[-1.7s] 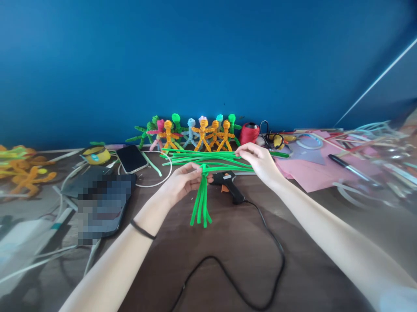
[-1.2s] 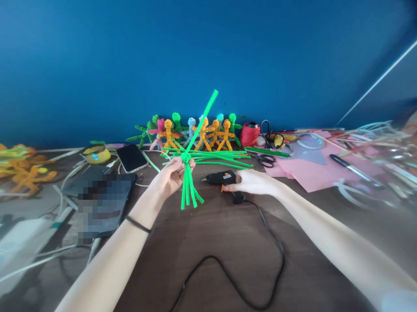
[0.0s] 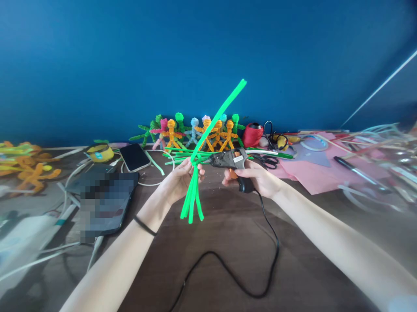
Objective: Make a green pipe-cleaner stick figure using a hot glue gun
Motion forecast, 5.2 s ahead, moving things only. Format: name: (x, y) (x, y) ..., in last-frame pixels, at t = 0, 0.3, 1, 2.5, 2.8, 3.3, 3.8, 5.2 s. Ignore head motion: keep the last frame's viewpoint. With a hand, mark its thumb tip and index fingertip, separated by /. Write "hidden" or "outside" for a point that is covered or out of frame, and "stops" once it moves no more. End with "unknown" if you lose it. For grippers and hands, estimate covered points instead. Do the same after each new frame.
green pipe-cleaner figure with loose strands: (195, 166) (198, 168) (198, 168) (199, 167) (200, 168) (204, 170) (214, 181) (210, 175)
black hot glue gun: (235, 162) (234, 162) (234, 162) (233, 160) (230, 172) (229, 180) (237, 191) (237, 191)
left hand: (194, 164)/(193, 163) (198, 165)/(197, 164) (198, 165)/(197, 165) (198, 166)/(198, 164) (201, 166)/(200, 164) (204, 167)/(201, 168) (216, 176)/(212, 179) (209, 171)/(208, 174)
right hand: (235, 172)/(231, 172) (234, 167)/(234, 171) (235, 168)/(238, 172) (231, 162)/(228, 164) (227, 168)/(228, 172) (228, 174)/(244, 189) (240, 181)/(239, 193) (231, 175)/(236, 177)

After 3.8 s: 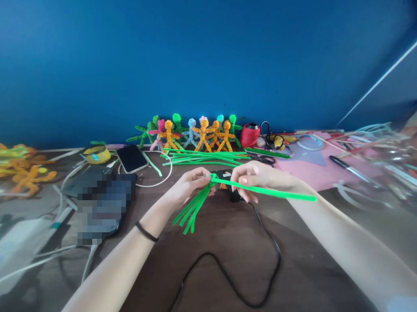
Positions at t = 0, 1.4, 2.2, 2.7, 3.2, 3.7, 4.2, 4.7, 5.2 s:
green pipe-cleaner figure with loose strands: (211, 182) (206, 175) (207, 171) (209, 173) (214, 181) (218, 190) (223, 194) (224, 191) (219, 183)
left hand: (213, 177)/(209, 180) (206, 171)/(205, 175) (206, 168)/(204, 171) (208, 170)/(208, 172) (216, 179)/(217, 180) (218, 186)/(220, 189) (227, 195)/(225, 194) (228, 195)/(221, 192) (223, 184)/(215, 182)
right hand: (236, 181)/(236, 193) (227, 175)/(233, 177) (222, 179)/(233, 182) (222, 177)/(233, 180) (222, 186)/(226, 184) (223, 191)/(222, 188) (223, 184)/(222, 186) (224, 180)/(221, 184) (225, 177)/(220, 180)

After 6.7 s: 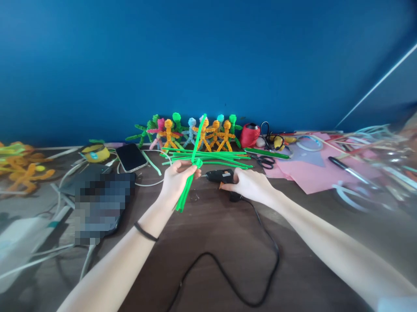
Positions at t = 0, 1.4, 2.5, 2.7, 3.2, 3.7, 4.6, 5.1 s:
green pipe-cleaner figure with loose strands: (195, 165) (195, 164) (197, 163) (197, 163) (197, 163) (196, 162) (208, 168) (212, 174)
black hot glue gun: (226, 179) (229, 163) (228, 164) (228, 164) (228, 164) (231, 166) (232, 185) (232, 185)
left hand: (198, 166)/(193, 165) (198, 164)/(193, 164) (202, 165)/(195, 165) (202, 165)/(195, 165) (201, 165)/(195, 165) (199, 163)/(194, 163) (208, 170)/(203, 168) (213, 175)/(209, 174)
right hand: (222, 186)/(236, 185) (223, 172)/(226, 176) (221, 175)/(225, 171) (221, 175)/(225, 170) (221, 174)/(226, 171) (225, 166)/(224, 171) (230, 169)/(233, 171) (225, 180)/(220, 179)

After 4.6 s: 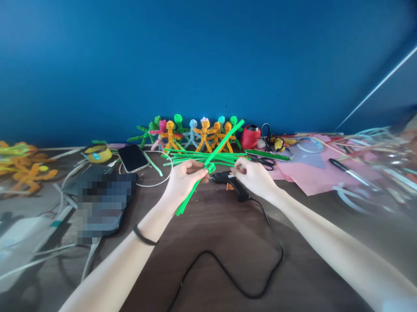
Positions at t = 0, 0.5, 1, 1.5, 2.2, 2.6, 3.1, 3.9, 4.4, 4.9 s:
green pipe-cleaner figure with loose strands: (209, 169) (214, 175) (212, 171) (212, 171) (210, 170) (210, 169) (214, 169) (218, 175) stops
left hand: (210, 170)/(205, 169) (215, 176)/(211, 175) (215, 172)/(208, 170) (213, 172)/(207, 171) (212, 174)/(207, 172) (212, 170)/(206, 169) (212, 169)/(206, 169) (219, 180)/(215, 175) (219, 179)/(214, 169) (221, 177)/(216, 177)
right hand: (232, 170)/(234, 172) (226, 181)/(221, 180) (223, 184)/(225, 180) (224, 179)/(229, 174) (222, 182)/(228, 177) (222, 179)/(229, 175) (222, 177)/(227, 173) (226, 178)/(227, 173) (224, 178)/(224, 176) (223, 178)/(224, 178)

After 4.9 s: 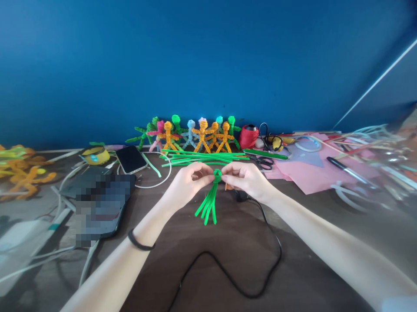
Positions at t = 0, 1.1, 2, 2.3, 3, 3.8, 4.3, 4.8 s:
green pipe-cleaner figure with loose strands: (217, 178) (198, 168) (192, 172) (197, 176) (199, 179) stops
black hot glue gun: (237, 191) (231, 181) (236, 157) (237, 159) (235, 164) stops
left hand: (218, 178)/(213, 177) (199, 161)/(193, 166) (191, 162)/(191, 165) (196, 169)/(195, 171) (198, 172)/(202, 172) stops
right hand: (220, 178)/(222, 178) (229, 167)/(241, 178) (235, 176)/(228, 167) (236, 178)/(227, 174) (232, 184)/(237, 186) stops

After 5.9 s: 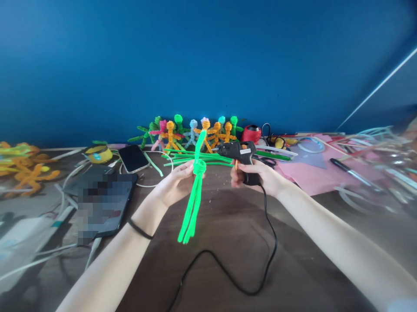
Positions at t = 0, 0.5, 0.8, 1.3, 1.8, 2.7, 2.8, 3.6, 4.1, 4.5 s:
green pipe-cleaner figure with loose strands: (199, 175) (204, 178) (209, 180) (214, 189) (215, 193) (218, 191) (218, 192) (225, 193) (226, 196) (221, 194)
black hot glue gun: (240, 155) (232, 180) (232, 182) (240, 192) stops
left hand: (197, 170)/(198, 168) (203, 169)/(201, 172) (209, 170)/(204, 175) (219, 180)/(212, 184) (217, 180)/(214, 184) (219, 175)/(213, 178) (220, 175)/(215, 181) (223, 183)/(218, 185) (225, 183)/(221, 185) (219, 183)/(216, 184)
right hand: (238, 166)/(235, 167) (227, 181)/(246, 197) (232, 176)/(244, 190) (226, 185)/(230, 190) (224, 186)/(229, 192) (223, 183)/(225, 183) (223, 184)/(225, 183) (223, 180)/(225, 184) (230, 182)/(231, 183) (229, 178)/(233, 180)

